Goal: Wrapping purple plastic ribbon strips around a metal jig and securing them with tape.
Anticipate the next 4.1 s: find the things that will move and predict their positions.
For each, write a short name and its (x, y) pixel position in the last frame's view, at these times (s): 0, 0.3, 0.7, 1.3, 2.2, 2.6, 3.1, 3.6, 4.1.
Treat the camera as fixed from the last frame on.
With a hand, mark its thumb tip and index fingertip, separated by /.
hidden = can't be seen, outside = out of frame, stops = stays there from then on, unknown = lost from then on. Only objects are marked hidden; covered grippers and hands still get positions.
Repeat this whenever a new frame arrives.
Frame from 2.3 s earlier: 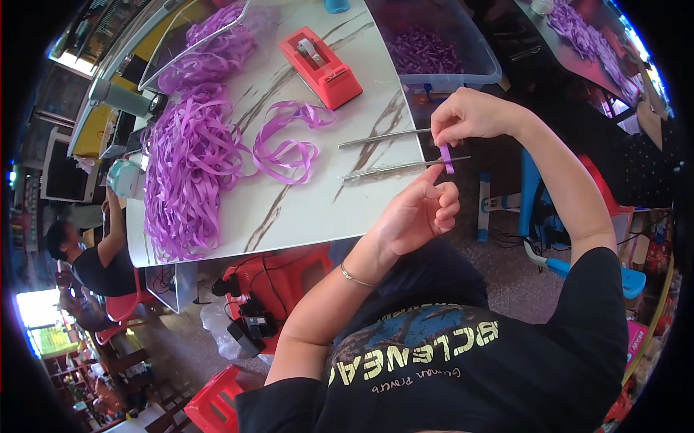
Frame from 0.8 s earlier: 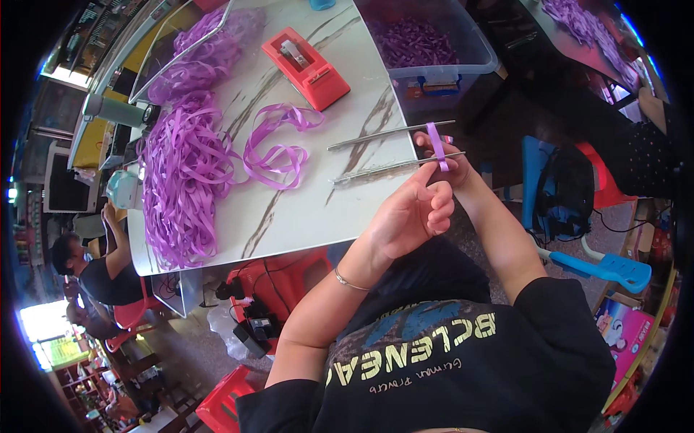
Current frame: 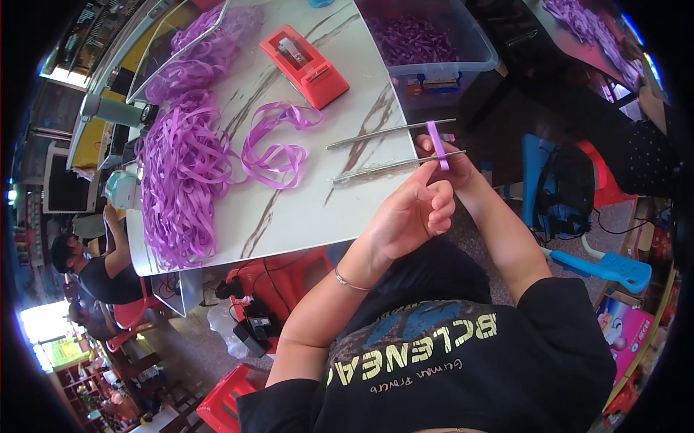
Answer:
right hand: (434, 139)/(425, 145) (440, 133)/(435, 142) (446, 130)/(442, 142) (444, 135)/(441, 141) (427, 141)/(422, 151) (435, 135)/(424, 148) (431, 141)/(444, 146) (437, 131)/(432, 144) (430, 127)/(417, 142)

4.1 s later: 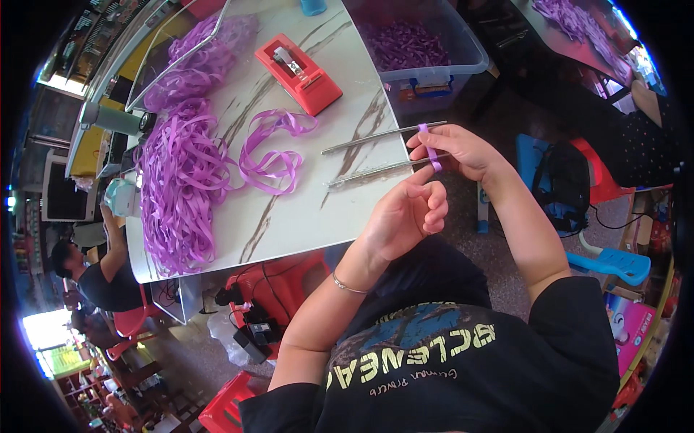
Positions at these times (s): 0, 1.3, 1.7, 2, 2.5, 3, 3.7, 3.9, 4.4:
small wound purple ribbon bundle: (430, 148) (499, 136) (485, 186) (472, 199) (454, 183) (480, 150) (456, 207) (452, 193) (445, 45)
left hand: (426, 185)/(448, 162) (432, 181)/(458, 167) (464, 183)/(473, 147) (453, 192)/(460, 180) (436, 183)/(442, 167) (421, 382)/(445, 381) outside (365, 396)/(367, 374) (326, 211)/(337, 240)
right hand: (422, 131)/(410, 145) (492, 125)/(481, 129) (483, 189)/(452, 157) (477, 183)/(438, 159) (463, 190)/(455, 188) (491, 161)/(488, 163) (460, 208)/(466, 206) (457, 194)/(462, 194) (464, 51)/(462, 52)

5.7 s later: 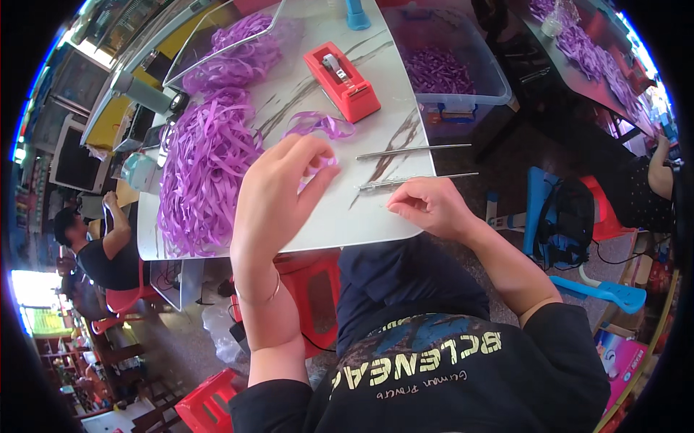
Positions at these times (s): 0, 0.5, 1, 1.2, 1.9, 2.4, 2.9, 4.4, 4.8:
purple ribbon loop: (319, 130) (324, 141) (359, 138) (373, 155) (536, 154) (517, 211) (502, 209) (503, 195) (491, 187)
purple ribbon loop: hidden (261, 104) (294, 70) (299, 81) (278, 103) stops
left hand: (335, 178)/(324, 170) (240, 66)/(249, 71) unknown
right hand: (394, 210)/(396, 204) (397, 205)/(396, 201) (407, 162)/(403, 134) (377, 154)/(369, 123) (536, 135)/(519, 138) (528, 217)/(508, 219) (526, 227)/(500, 167) (510, 182)/(511, 176) (520, 174)/(519, 165)

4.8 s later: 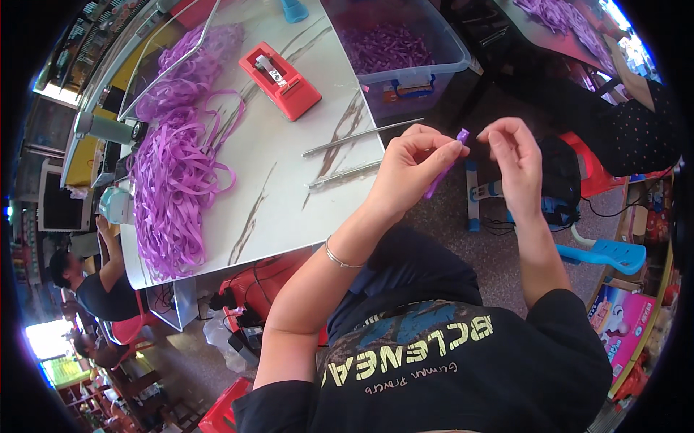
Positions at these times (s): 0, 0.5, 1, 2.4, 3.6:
purple ribbon loop: (447, 162) (453, 159) (451, 174) (436, 197) (433, 190)
left hand: (456, 150)/(462, 156) (451, 120)/(461, 133) (410, 154)/(418, 168) (404, 201)/(421, 185) (431, 170)/(424, 180)
right hand: (483, 142)/(481, 133) (451, 213)/(444, 214) (490, 198)/(488, 192) (449, 189)/(438, 199) (451, 180)/(443, 193)

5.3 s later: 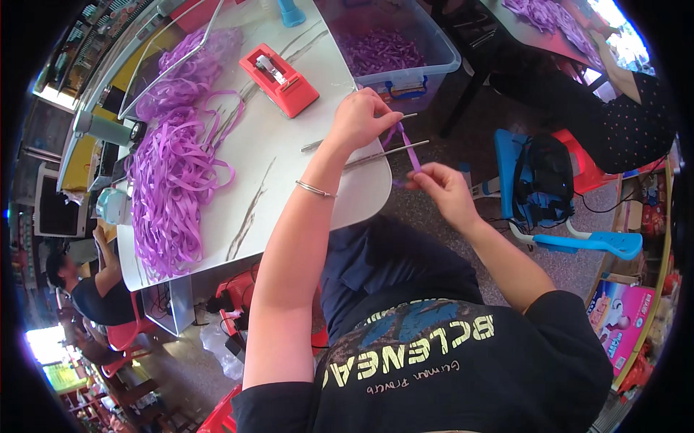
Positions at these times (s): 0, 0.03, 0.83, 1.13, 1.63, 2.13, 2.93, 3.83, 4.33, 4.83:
purple ribbon loop: (408, 149) (410, 153) (427, 217) (430, 218) (460, 186) (380, 85) (413, 172) (403, 139) stops
left hand: (398, 118)/(388, 118) (397, 118)/(389, 118) (392, 114)/(385, 116) (393, 112)/(382, 115) (390, 114)/(384, 118) (386, 125)/(388, 127) (392, 117)/(387, 118) (388, 114)/(386, 114) (399, 129)/(390, 121) (404, 141)/(389, 123)
right hand: (417, 175)/(410, 176) (419, 182)/(412, 183) (454, 311)/(447, 307) (454, 312)/(446, 310) (547, 291)/(500, 243) (353, 15)/(344, 28) (436, 231)/(427, 236) (391, 108)/(386, 116) (410, 159)/(406, 160) (410, 161)/(402, 167)

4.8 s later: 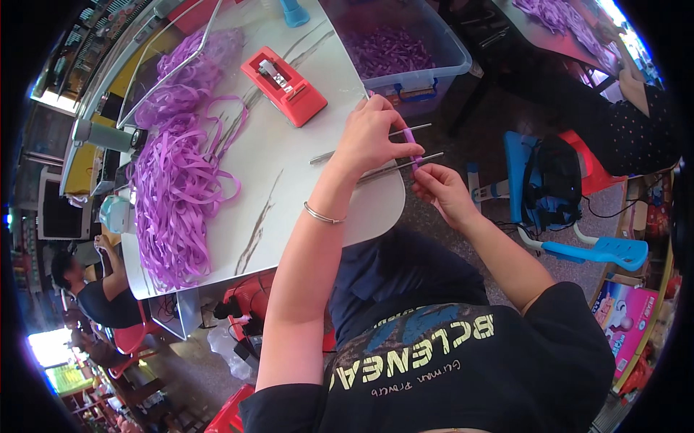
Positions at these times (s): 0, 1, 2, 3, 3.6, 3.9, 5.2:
purple ribbon loop: (413, 148) (412, 149) (412, 153) (420, 164) (416, 153) (415, 154) (420, 166)
left hand: (416, 151)/(400, 131) (406, 169)/(426, 175) (415, 188)/(420, 169) stops
right hand: (421, 170)/(413, 176) (424, 172)/(418, 177) (292, 78)/(300, 83) (309, 100)/(323, 99) (312, 94)/(325, 95) (316, 94)/(331, 88) (304, 96)/(319, 103)

